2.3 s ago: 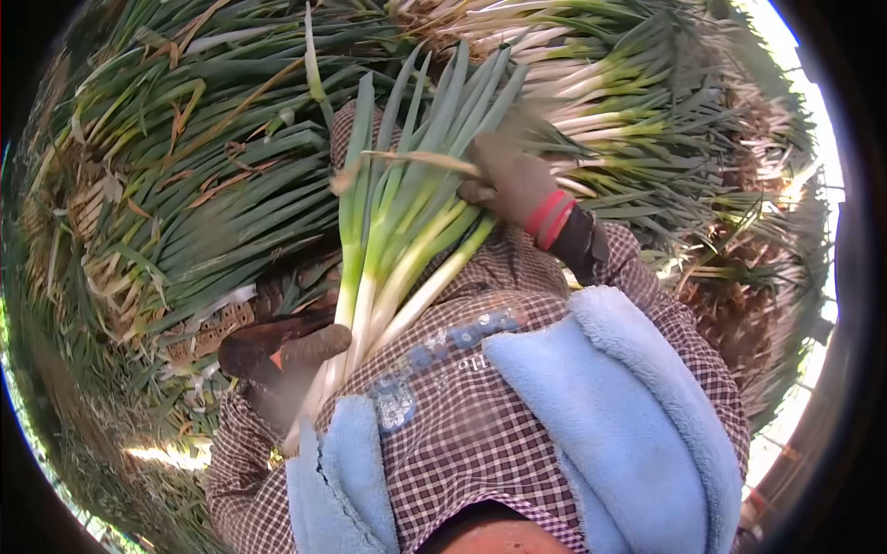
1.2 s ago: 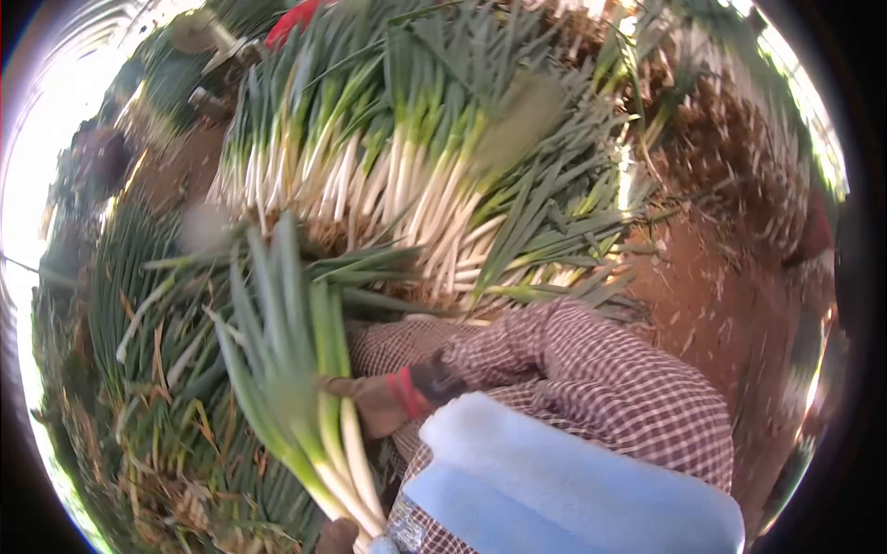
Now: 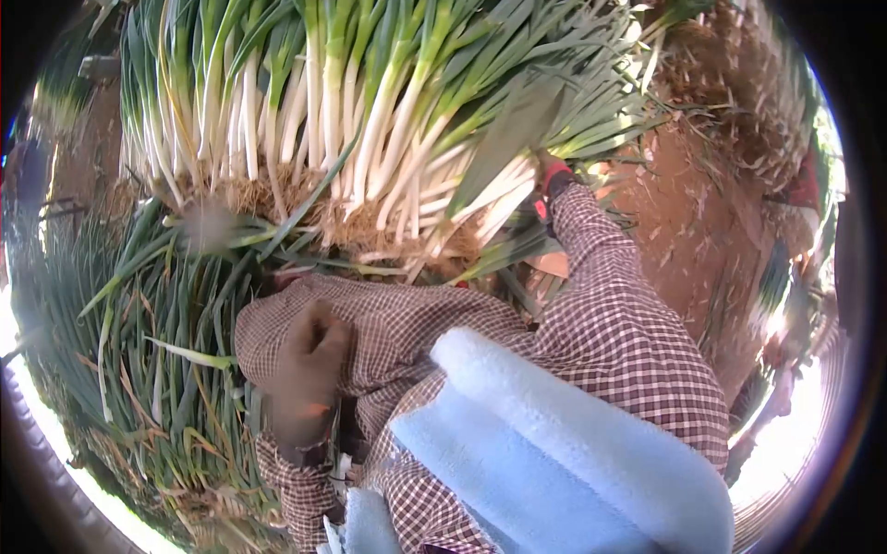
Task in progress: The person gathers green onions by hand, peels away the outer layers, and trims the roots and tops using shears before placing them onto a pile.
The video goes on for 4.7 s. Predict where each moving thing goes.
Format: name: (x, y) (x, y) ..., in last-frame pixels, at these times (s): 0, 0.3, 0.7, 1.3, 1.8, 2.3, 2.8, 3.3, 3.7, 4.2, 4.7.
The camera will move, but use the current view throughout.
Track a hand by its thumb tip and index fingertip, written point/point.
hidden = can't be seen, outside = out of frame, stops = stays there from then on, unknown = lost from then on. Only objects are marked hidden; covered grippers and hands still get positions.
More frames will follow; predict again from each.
bunch of peeled green onions: (516, 177) (523, 172) (532, 175) (532, 175) (543, 171) (504, 174) hidden hidden hidden hidden hidden
left hand: (345, 327)/(336, 309) (324, 352)/(319, 336) (324, 355)/(320, 342) (328, 347)/(325, 332) (346, 332)/(339, 321) (342, 368)/(333, 356) (342, 399)/(335, 386) (355, 394)/(351, 385) (346, 376)/(339, 364) (341, 374)/(333, 360) (345, 377)/(338, 365)
right hand: (530, 140)/(534, 159) (541, 149)/(540, 157) (524, 229)/(510, 231) (567, 173)/(557, 176) (590, 119)/(587, 129) (449, 220)/(442, 200) (443, 224)/(434, 219) (499, 228)/(507, 213) (534, 198)/(523, 204) (542, 182)/(545, 191) (428, 243)/(425, 223)

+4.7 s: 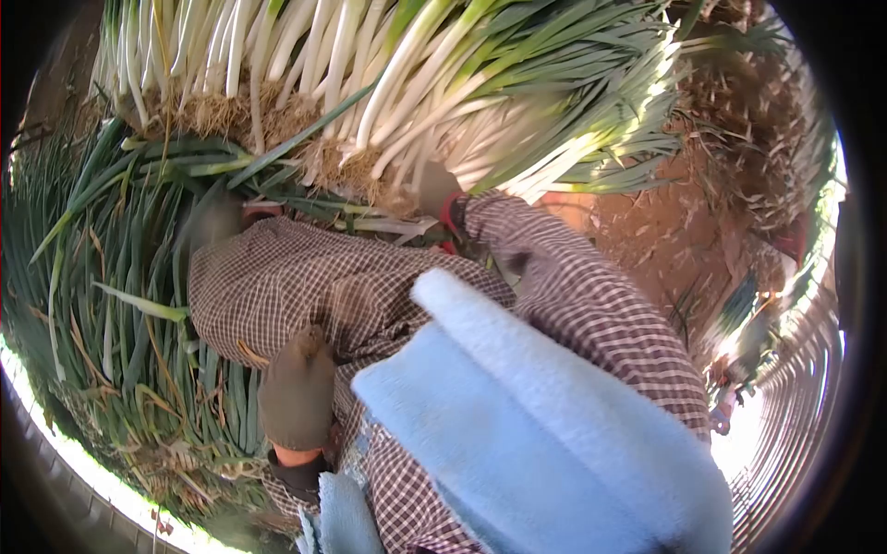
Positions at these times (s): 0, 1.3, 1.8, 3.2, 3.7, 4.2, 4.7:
left hand: (324, 357)/(317, 341) (304, 370)/(295, 355) (299, 370)/(289, 349) (316, 342)/(309, 324) (295, 349)/(289, 335) (262, 355)/(257, 355) (262, 362)/(258, 352)
right hand: (419, 195)/(419, 172) (466, 233)/(456, 223) (303, 39)/(306, 17) (516, 106)/(520, 100) (392, 23)/(380, 5) (266, 11)/outside (418, 40)/(402, 10)

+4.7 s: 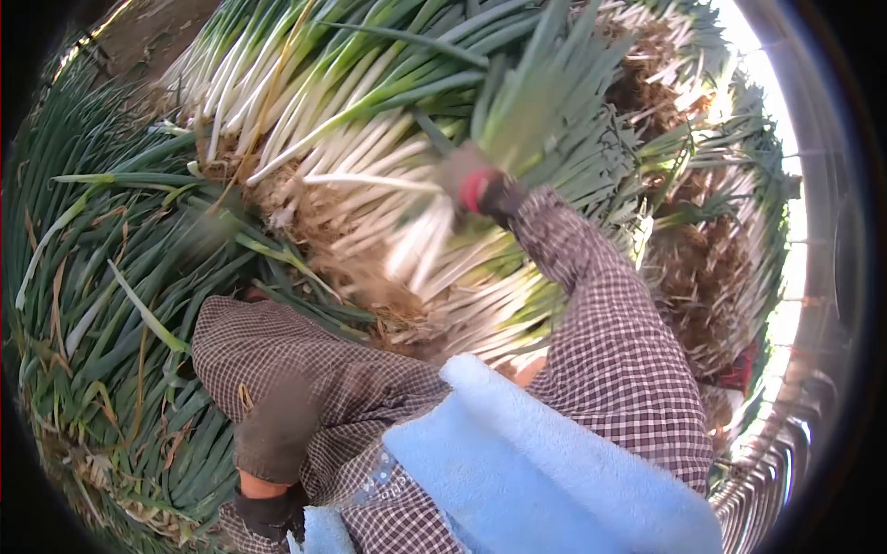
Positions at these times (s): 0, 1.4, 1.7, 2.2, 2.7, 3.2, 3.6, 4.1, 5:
handful of peeled green onions: (468, 173) (539, 234) hidden hidden hidden hidden hidden hidden hidden
peeled green onion: (363, 108) (363, 108) (359, 127) (530, 204) hidden hidden hidden hidden hidden
left hand: (302, 410)/(302, 401) (283, 445)/(280, 434) (282, 430)/(277, 420) (292, 429)/(289, 418) (287, 447)/(281, 437) (264, 472)/(261, 459) (229, 519)/(223, 504) (199, 525)/(203, 523) (239, 553)/(245, 551)
right hand: (459, 216)/(456, 189) (519, 270)/(524, 272) (343, 149)/(333, 126) (544, 193)/(531, 180) (460, 189)/(451, 185) (513, 230)/(512, 209) (317, 222)/(314, 196) (97, 476)/(79, 473) (204, 534)/(184, 535)

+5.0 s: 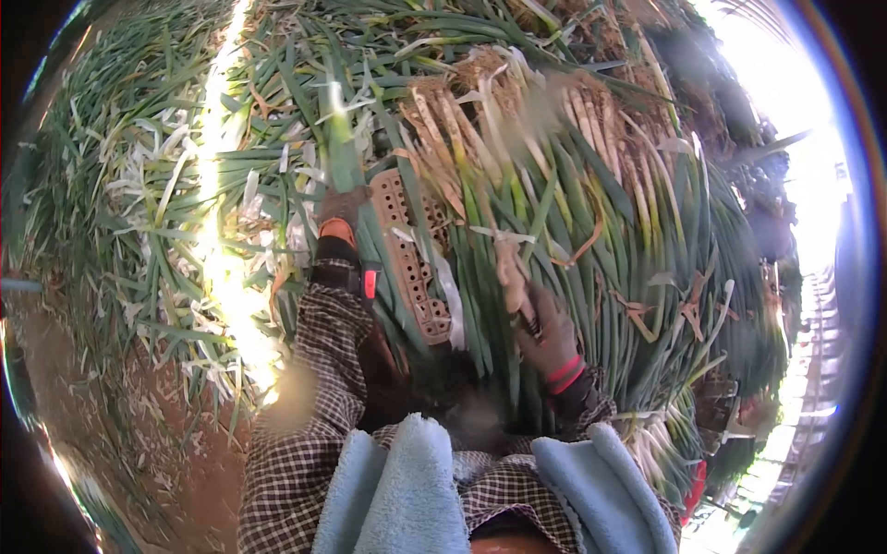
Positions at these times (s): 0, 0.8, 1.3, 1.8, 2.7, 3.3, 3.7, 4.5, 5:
knife with wrapped handle: (507, 263) (527, 312) (543, 341) (557, 304) (492, 356) (488, 332) (476, 330) (452, 252) (431, 213)
green onion: hidden (453, 197) (475, 205) (455, 229) (453, 258) (447, 246) (447, 247) (439, 260) (431, 258)
left hand: (366, 193)/(351, 188) (454, 214)/(445, 213) (474, 208)/(464, 209) (481, 234)/(461, 237) (439, 273)/(444, 265) (442, 272)/(440, 259) (421, 281)/(429, 257) (417, 295)/(431, 269) (425, 291)/(423, 264)
right hand: (520, 321)/(535, 278) (532, 355)/(542, 327) (538, 379)/(551, 346) (544, 330)/(552, 298) (502, 398)/(520, 370) (495, 373)/(509, 346) (483, 368)/(499, 343) (464, 297)/(484, 279) (439, 245)/(460, 226)

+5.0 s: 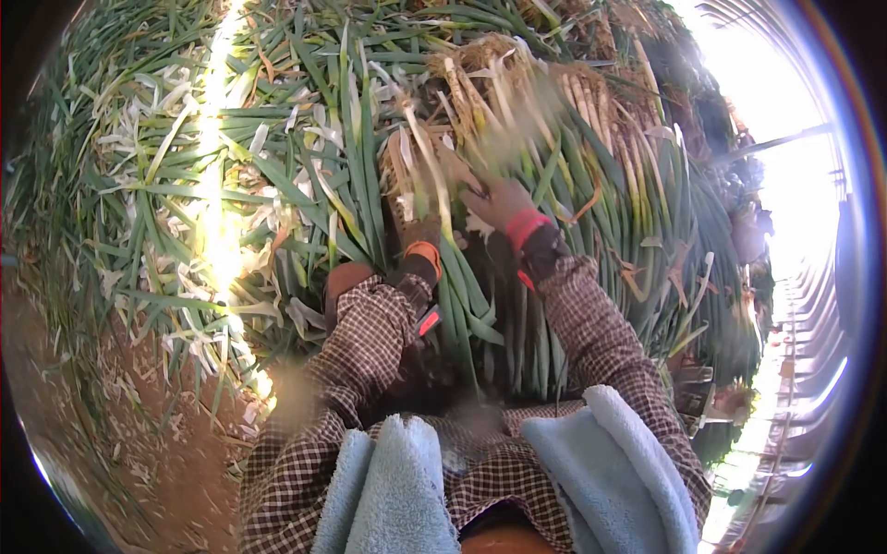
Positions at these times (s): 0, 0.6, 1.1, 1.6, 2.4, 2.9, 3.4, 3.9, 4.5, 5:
knife with wrapped handle: (455, 166) (541, 215) (555, 269) (524, 302) (516, 271) (482, 190) (493, 200) (530, 257) (527, 283) (532, 252)
green onion: hidden (484, 167) (485, 178) (460, 207) (457, 206) (459, 212) (450, 198) (447, 189) stops
left hand: (439, 245)/(436, 221) (462, 194)/(440, 178) (479, 196)/(478, 202) (464, 226)/(456, 224) (476, 226)/(464, 231) (473, 232)/(457, 235) (460, 211)/(454, 215) (490, 205)/(475, 200) (465, 208)/(453, 199) (486, 216)/(475, 215)
right hand: (463, 194)/(478, 181) (542, 242)/(549, 227) (559, 305)/(562, 287) (531, 338)/(539, 322) (526, 306)/(533, 290) (485, 216)/(500, 206) (496, 229)/(503, 225) (539, 295)/(548, 285) (534, 316)/(543, 299) (539, 282)/(544, 278)

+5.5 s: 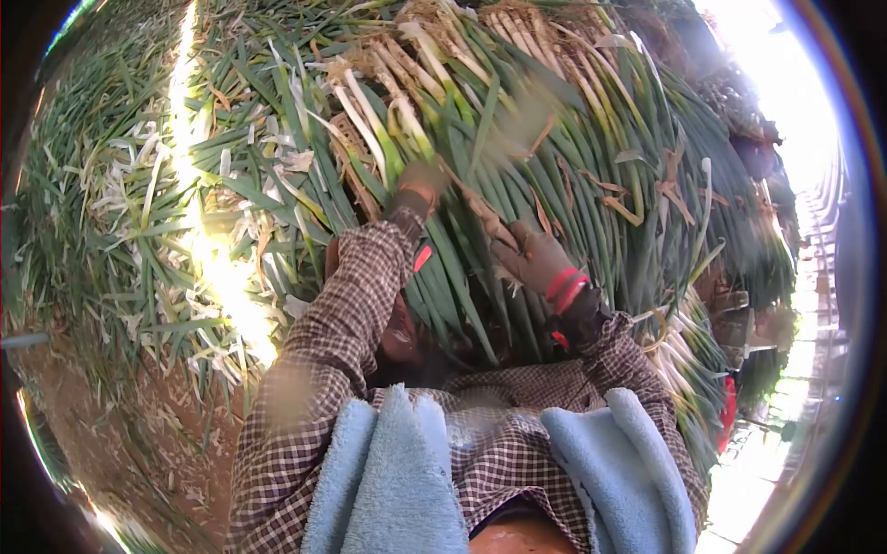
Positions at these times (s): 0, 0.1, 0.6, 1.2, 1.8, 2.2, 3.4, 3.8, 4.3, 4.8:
knife with wrapped handle: (481, 212) (476, 215) (428, 165) (438, 183) (405, 118) (516, 178) (500, 230) (479, 204) (444, 127) (434, 108)
green onion: (427, 152) (418, 157) (406, 153) (409, 156) (406, 168) (402, 148) (402, 148) (402, 148) (405, 156) (404, 155)
green onion: hidden hidden hidden hidden hidden (445, 111) (428, 140) (421, 139) (423, 151) (421, 152)
left hand: (443, 176)/(437, 191) (436, 189)/(427, 192) (421, 197)/(415, 197) (422, 200)/(420, 201) (413, 196)/(410, 195) (450, 142)/(437, 129) (443, 174)/(425, 163) (441, 173)/(426, 161) (440, 180)/(423, 169) (435, 178)/(428, 168)
right hand: (498, 249)/(511, 240) (493, 251)/(505, 240) (443, 193)/(456, 179) (449, 210)/(466, 198) (406, 132)/(425, 130) (519, 210)/(526, 208) (519, 271)/(528, 254) (489, 236)/(502, 227) (451, 147)/(468, 147) (443, 124)/(460, 125)

